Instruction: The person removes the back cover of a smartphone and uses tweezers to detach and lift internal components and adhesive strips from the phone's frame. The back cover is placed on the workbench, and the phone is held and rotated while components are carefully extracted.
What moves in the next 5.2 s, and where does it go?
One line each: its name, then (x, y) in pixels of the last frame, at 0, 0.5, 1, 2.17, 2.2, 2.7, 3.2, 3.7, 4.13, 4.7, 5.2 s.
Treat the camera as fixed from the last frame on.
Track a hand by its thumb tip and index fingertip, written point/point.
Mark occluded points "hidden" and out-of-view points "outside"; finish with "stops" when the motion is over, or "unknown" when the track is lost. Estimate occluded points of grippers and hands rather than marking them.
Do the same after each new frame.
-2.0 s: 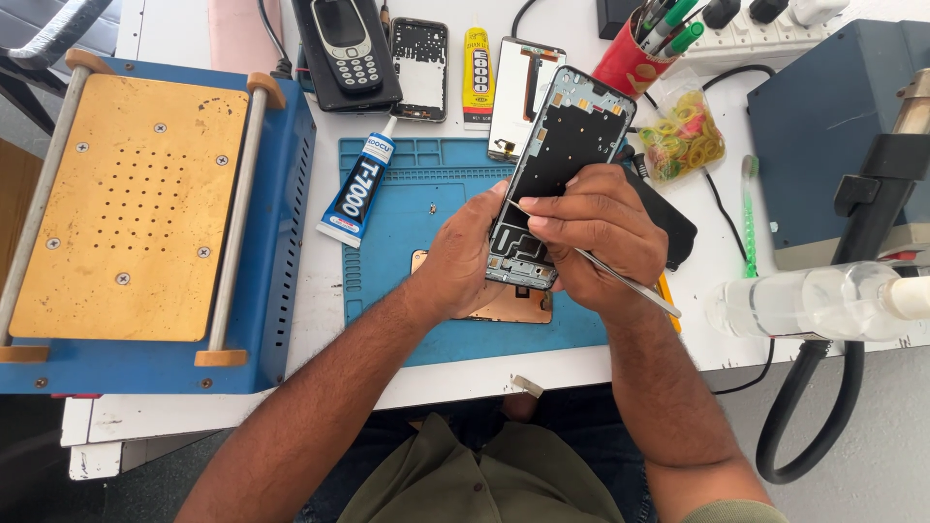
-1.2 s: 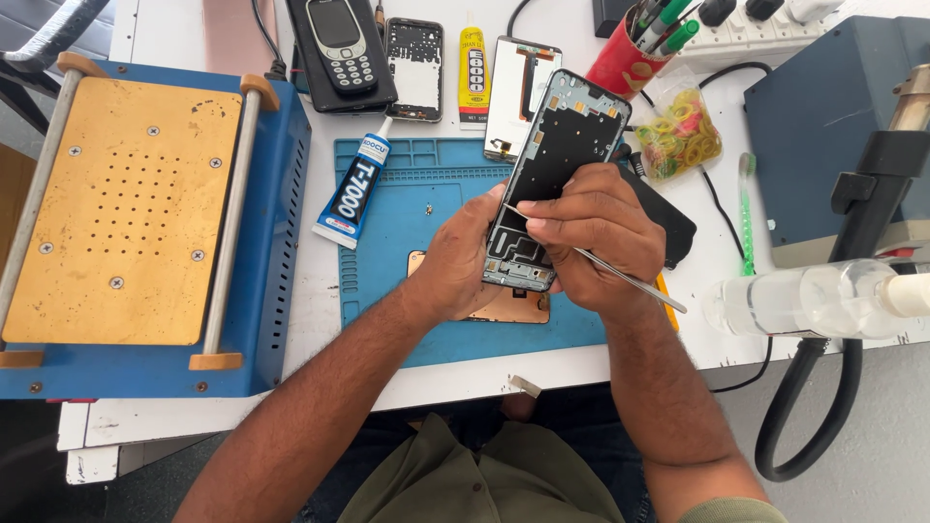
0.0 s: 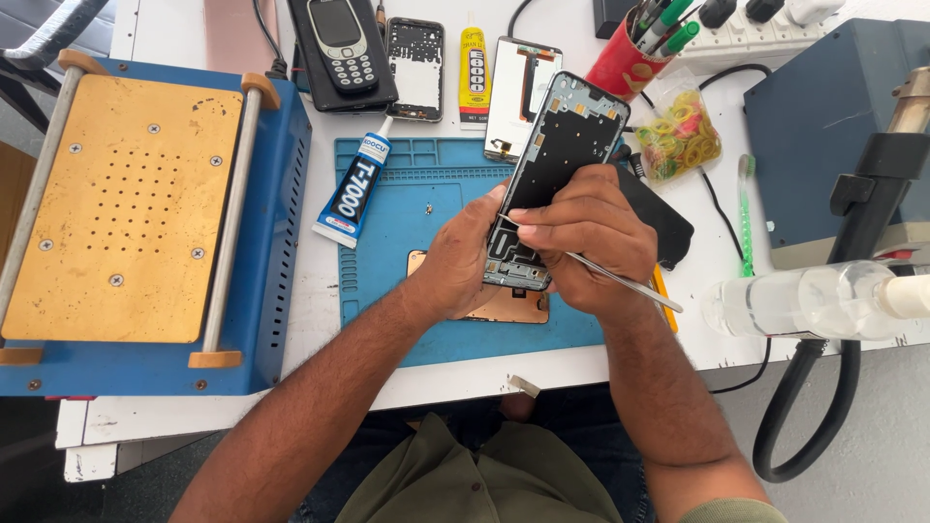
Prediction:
smartphone frame with exposed black interior: (555, 179) (543, 165) (541, 170) (546, 176) (545, 175) (540, 173) (535, 168) (521, 153) (503, 142) (494, 124) (506, 137)
metal tweezers: (590, 264) (571, 234) (556, 259) (581, 270) (582, 270) (632, 278) (654, 277) (561, 259) (562, 252) (561, 232) (563, 234)
left hand: (487, 190)/(539, 188) (490, 176)/(551, 169) (502, 182)/(538, 162) (496, 175)/(551, 203) (496, 175)/(550, 208) (490, 170)/(561, 189) (483, 171)/(549, 179) (477, 164)/(529, 149) (478, 165)/(496, 123) (502, 179)/(481, 104) (510, 184)/(498, 118)
right hand: (527, 231)/(528, 234) (535, 205)/(539, 185) (532, 203)/(542, 198) (551, 222)/(554, 217) (553, 222)/(556, 217) (589, 230)/(596, 221) (608, 223)/(598, 214) (517, 222)/(516, 204) (514, 221)/(515, 202) (517, 220)/(517, 212) (524, 230)/(528, 223)

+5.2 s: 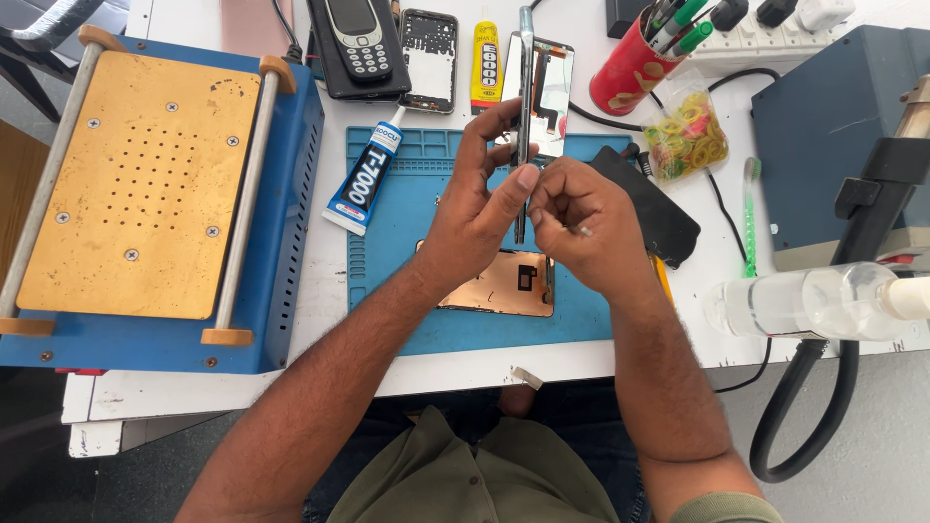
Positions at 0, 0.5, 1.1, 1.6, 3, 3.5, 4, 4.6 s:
smartphone frame with exposed black interior: (523, 125) (517, 126) (510, 114) (529, 123) (502, 117) (486, 102) (501, 109) (499, 126)
metal tweezers: (575, 224) (611, 221) (573, 211) (568, 217) (617, 240) (545, 221) (539, 216) (545, 228)
left hand: (527, 171)/(515, 106) (499, 152)/(520, 109) (512, 164)/(498, 98) (526, 171)/(515, 108) (455, 126)/(532, 122) (483, 146)/(479, 84) (505, 157)/(491, 93) (488, 143)/(489, 97)
right hand: (537, 218)/(542, 212) (562, 216)/(561, 213) (530, 199)/(529, 185) (538, 205)/(544, 204) (558, 224)/(565, 237) (509, 207)/(507, 183) (522, 212)/(524, 209) (522, 203)/(533, 205)

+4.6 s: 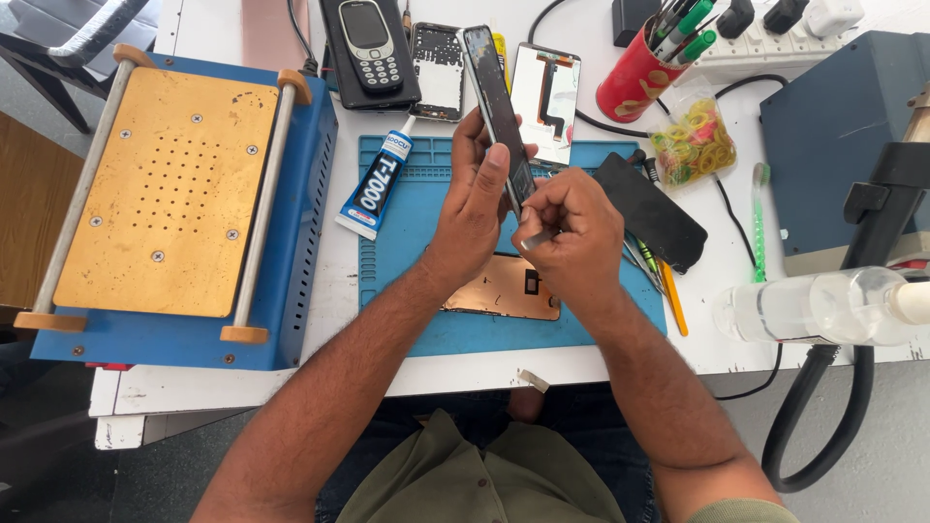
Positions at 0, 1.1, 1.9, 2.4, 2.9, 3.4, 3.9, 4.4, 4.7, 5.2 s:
smartphone frame with exposed black interior: (503, 134) (507, 123) (504, 122) (518, 121) (522, 123) (523, 134) (492, 118) (501, 111) (506, 117) (507, 121)
metal tweezers: (548, 232) (627, 224) (558, 219) (553, 212) (543, 207) (544, 199) (563, 204) (555, 210) (546, 205) (532, 201)
left hand: (492, 151)/(494, 107) (465, 142)/(517, 111) (509, 170)/(494, 99) (524, 175)/(507, 104) (529, 176)/(510, 104) (501, 155)/(527, 119) (457, 140)/(492, 101) (507, 159)/(472, 84) (508, 165)/(478, 88) (507, 162)/(492, 97)
right hand: (526, 208)/(536, 210) (586, 206)/(585, 234) (524, 205)/(525, 195) (530, 212)/(533, 212) (529, 211)/(538, 217) (535, 218)/(539, 214) (531, 213)/(529, 214) (520, 213)/(521, 200) (523, 219)/(527, 219) (526, 223)/(529, 220)

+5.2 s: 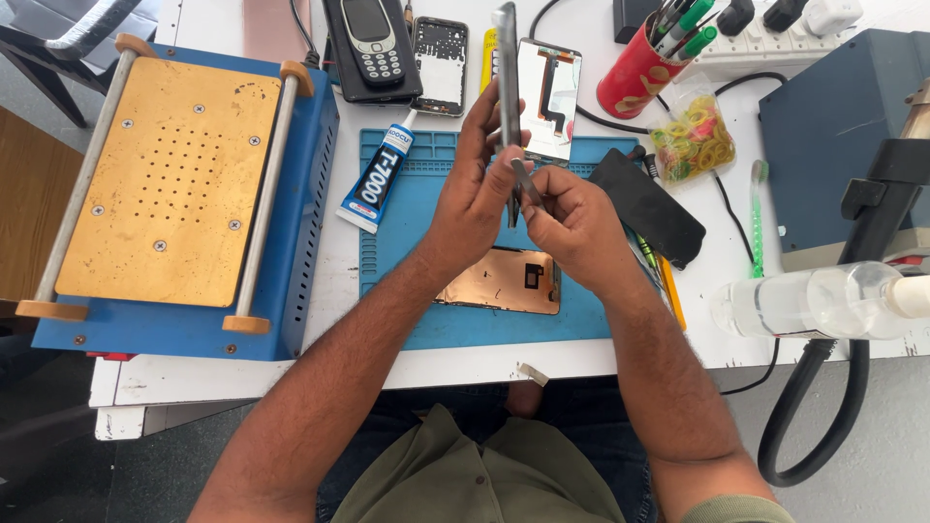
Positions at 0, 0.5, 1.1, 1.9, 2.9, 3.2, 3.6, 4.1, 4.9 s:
smartphone frame with exposed black interior: (510, 113) (491, 105) (483, 105) (495, 109) (479, 101) (491, 100) (504, 108) (484, 103) (517, 121)
metal tweezers: (533, 193) (605, 185) (555, 216) (562, 222) (553, 222) (555, 216) (545, 219) (572, 217) (632, 243)
left hand: (510, 154)/(495, 89) (475, 130)/(494, 88) (488, 137)/(475, 82) (479, 135)/(498, 92) (492, 147)/(466, 79) (506, 150)/(482, 78) (512, 150)/(496, 84) (456, 127)/(486, 90) (457, 130)/(534, 115)
right hand: (528, 215)/(530, 213) (601, 203)/(597, 208) (501, 212)/(505, 180) (518, 215)/(525, 221) (513, 213)/(510, 197) (516, 216)/(518, 211) (521, 220)/(524, 213) (527, 215)/(539, 223) (678, 199)/(565, 241)

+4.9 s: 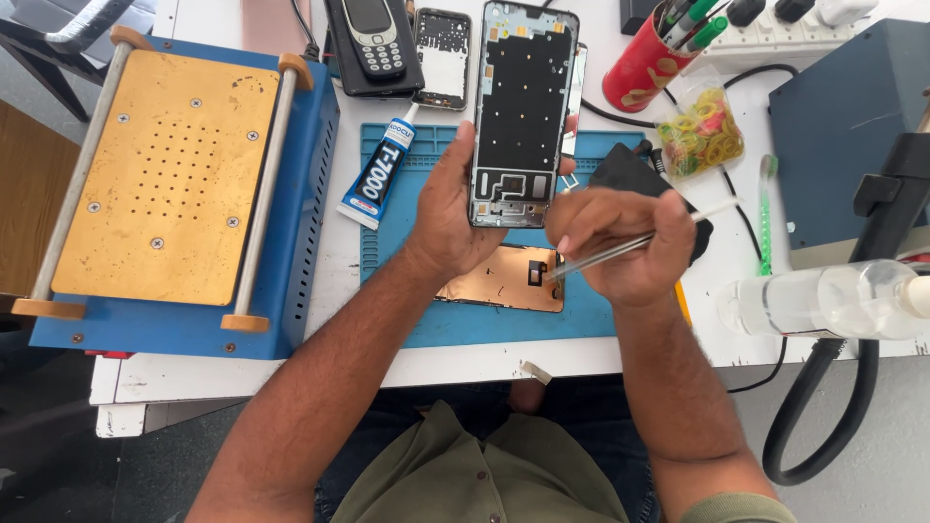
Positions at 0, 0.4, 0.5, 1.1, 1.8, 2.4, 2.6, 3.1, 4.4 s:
smartphone frame with exposed black interior: (522, 115) (530, 117) (533, 120) (541, 124) (539, 126) (544, 129) stops
metal tweezers: (639, 241) (571, 251) (568, 253) (570, 253) (567, 253) (571, 247) (573, 249) (581, 240) (575, 249)
left hand: (459, 124)/(539, 108) (462, 119)/(544, 125) (464, 127)/(547, 125) (475, 138)/(556, 136) (478, 144)/(548, 146) (478, 152)/(543, 158) (479, 148)/(552, 151) (482, 149)/(539, 159) (480, 152)/(547, 157)
right hand: (689, 196)/(570, 239) (510, 222)/(517, 208) (506, 223)/(514, 207) (507, 222)/(514, 211) (503, 223)/(509, 213) (509, 215)/(513, 206) (505, 225)/(508, 212) (516, 206)/(520, 196) (507, 222)/(510, 211)

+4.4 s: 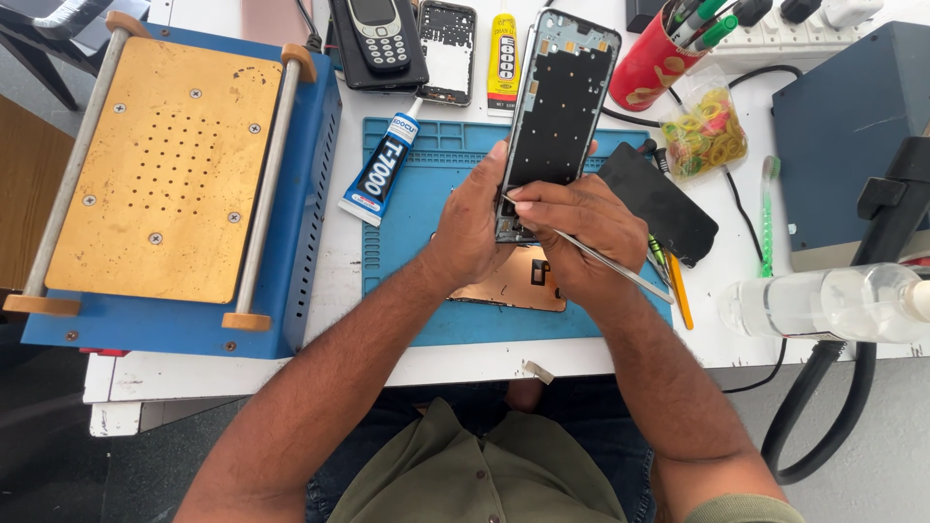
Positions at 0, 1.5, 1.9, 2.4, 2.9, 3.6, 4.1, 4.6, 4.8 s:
metal tweezers: (587, 250) (591, 246) stops
left hand: (490, 149)/(557, 155) (495, 148)/(562, 143) (495, 145)/(564, 136) (500, 164)/(542, 133) (497, 140)/(564, 147) (492, 145)/(560, 140) (491, 146)/(553, 137) (495, 150)/(555, 143) (493, 145)/(553, 135)

